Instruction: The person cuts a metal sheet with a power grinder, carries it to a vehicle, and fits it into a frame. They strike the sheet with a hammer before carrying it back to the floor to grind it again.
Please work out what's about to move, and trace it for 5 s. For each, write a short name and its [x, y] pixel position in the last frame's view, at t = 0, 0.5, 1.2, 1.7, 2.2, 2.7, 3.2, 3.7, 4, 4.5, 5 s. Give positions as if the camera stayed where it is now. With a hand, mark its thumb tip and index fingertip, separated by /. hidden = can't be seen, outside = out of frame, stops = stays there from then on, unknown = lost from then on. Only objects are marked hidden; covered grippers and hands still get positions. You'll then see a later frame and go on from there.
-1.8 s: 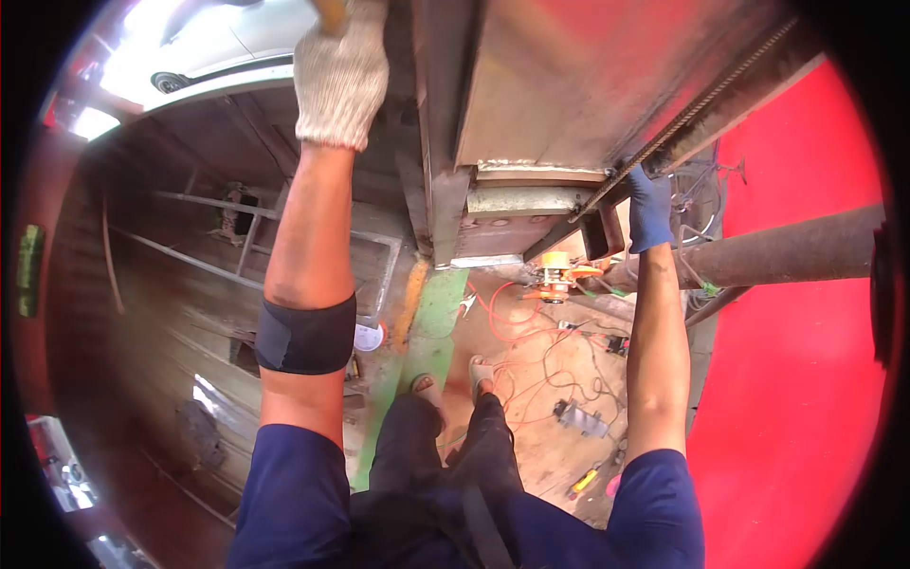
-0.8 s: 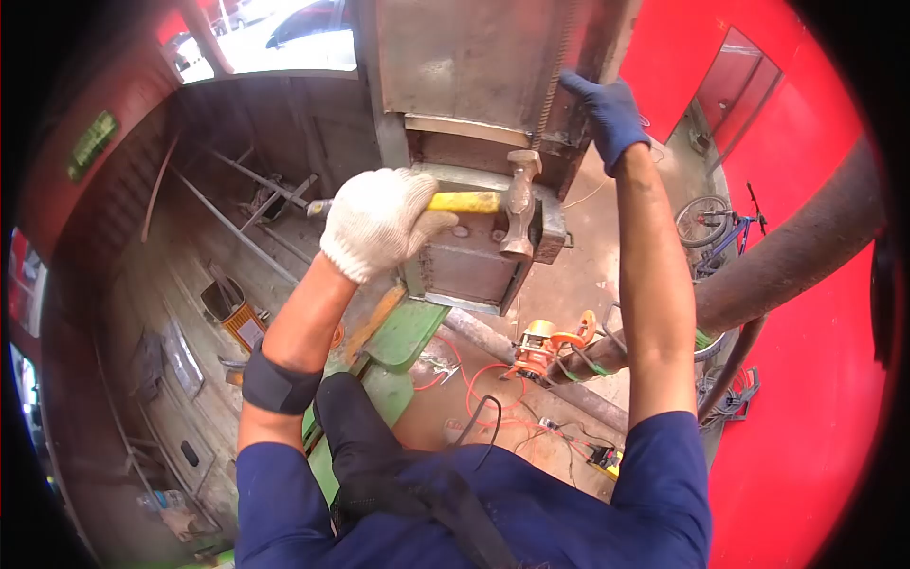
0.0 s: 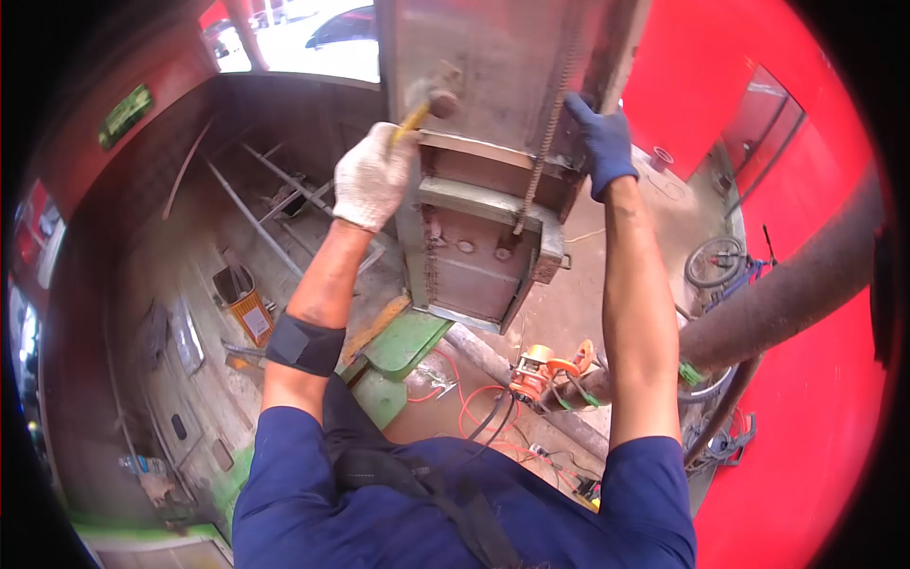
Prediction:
yellow-handled claw hammer: [414, 118] [447, 112] [402, 17] [389, 21] [377, 16] [382, 34] [403, 42] [399, 44] [400, 44] [404, 43] [412, 41]
rectangular metal sheet: [491, 60] [496, 47] [491, 2] [482, 4] [480, 26] [483, 48] [494, 32] outside [486, 3] [496, 28] [497, 37]
left hand: [417, 131]/[402, 137] [442, 124]/[418, 128] [406, 21]/[387, 28] [391, 22]/[376, 35] [392, 18]/[374, 32] [398, 29]/[382, 29] [396, 34]/[388, 31] [391, 40]/[385, 32] [395, 39]/[387, 29] [399, 36]/[393, 31] [400, 35]/[398, 30]
right hand: [564, 90]/[572, 98] [574, 84]/[575, 95] [578, 78]/[574, 109] [568, 85]/[569, 101] [564, 104]/[572, 101] [562, 101]/[565, 111] [567, 105]/[568, 118] [564, 105]/[569, 103] [564, 109]/[569, 102] [563, 112]/[563, 112] [563, 106]/[565, 114]

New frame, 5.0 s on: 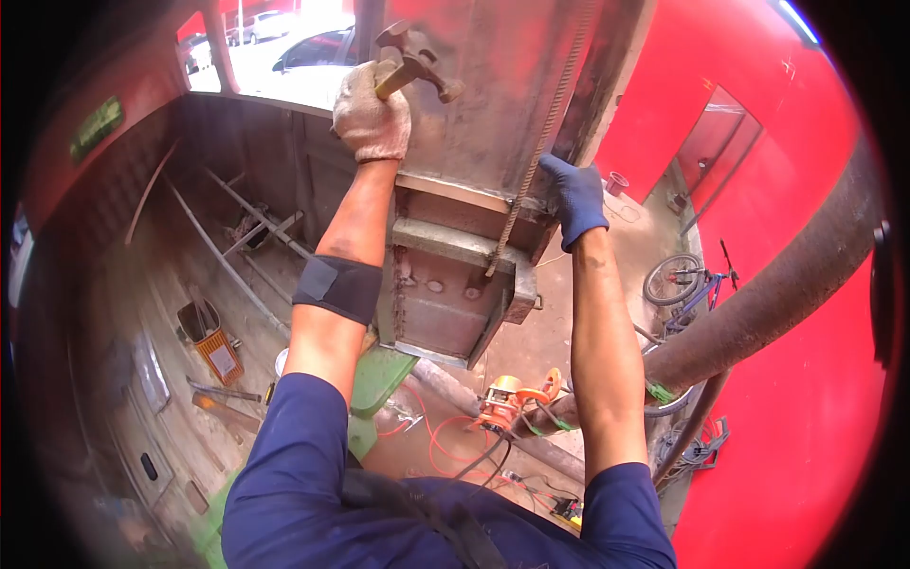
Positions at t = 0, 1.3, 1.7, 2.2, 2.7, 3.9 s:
yellow-handled claw hammer: [398, 77] [392, 78] [386, 78] [281, 89] [151, 287] [241, 494]
rectangular metal sheet: [483, 78] [488, 63] [493, 40] [385, 30] [213, 132] [280, 390]
left hand: [387, 69]/[384, 63] [399, 87]/[378, 82] [386, 83]/[376, 81] [294, 83]/[287, 84] [148, 256]/[154, 255] [241, 482]/[245, 475]
right hand: [542, 150]/[542, 156] [540, 169]/[544, 163] [542, 149]/[542, 150] [542, 147]/[543, 149] [547, 146]/[567, 135] [315, 372]/[311, 374]

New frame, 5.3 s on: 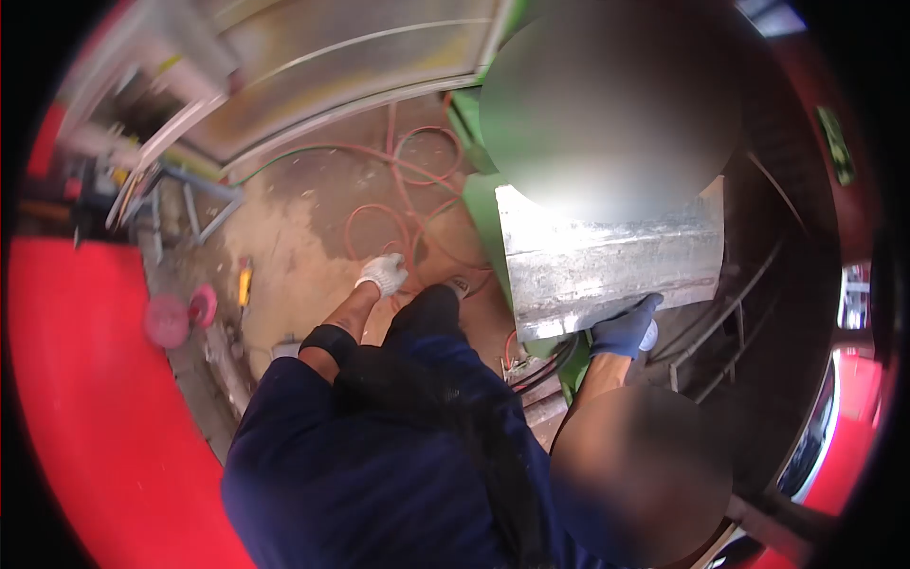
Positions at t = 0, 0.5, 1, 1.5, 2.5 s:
rectangular metal sheet: [614, 259] [593, 243] [338, 263] [259, 259] [300, 253]
left hand: [404, 270]/[400, 259] [398, 392]/[387, 387] [322, 394]/[322, 394] [312, 414]/[309, 416] [239, 303]/[235, 296]
right hand: [660, 287]/[630, 266] [653, 262]/[613, 243] [388, 240]/[414, 248] [274, 234]/[286, 229] [311, 251]/[319, 252]

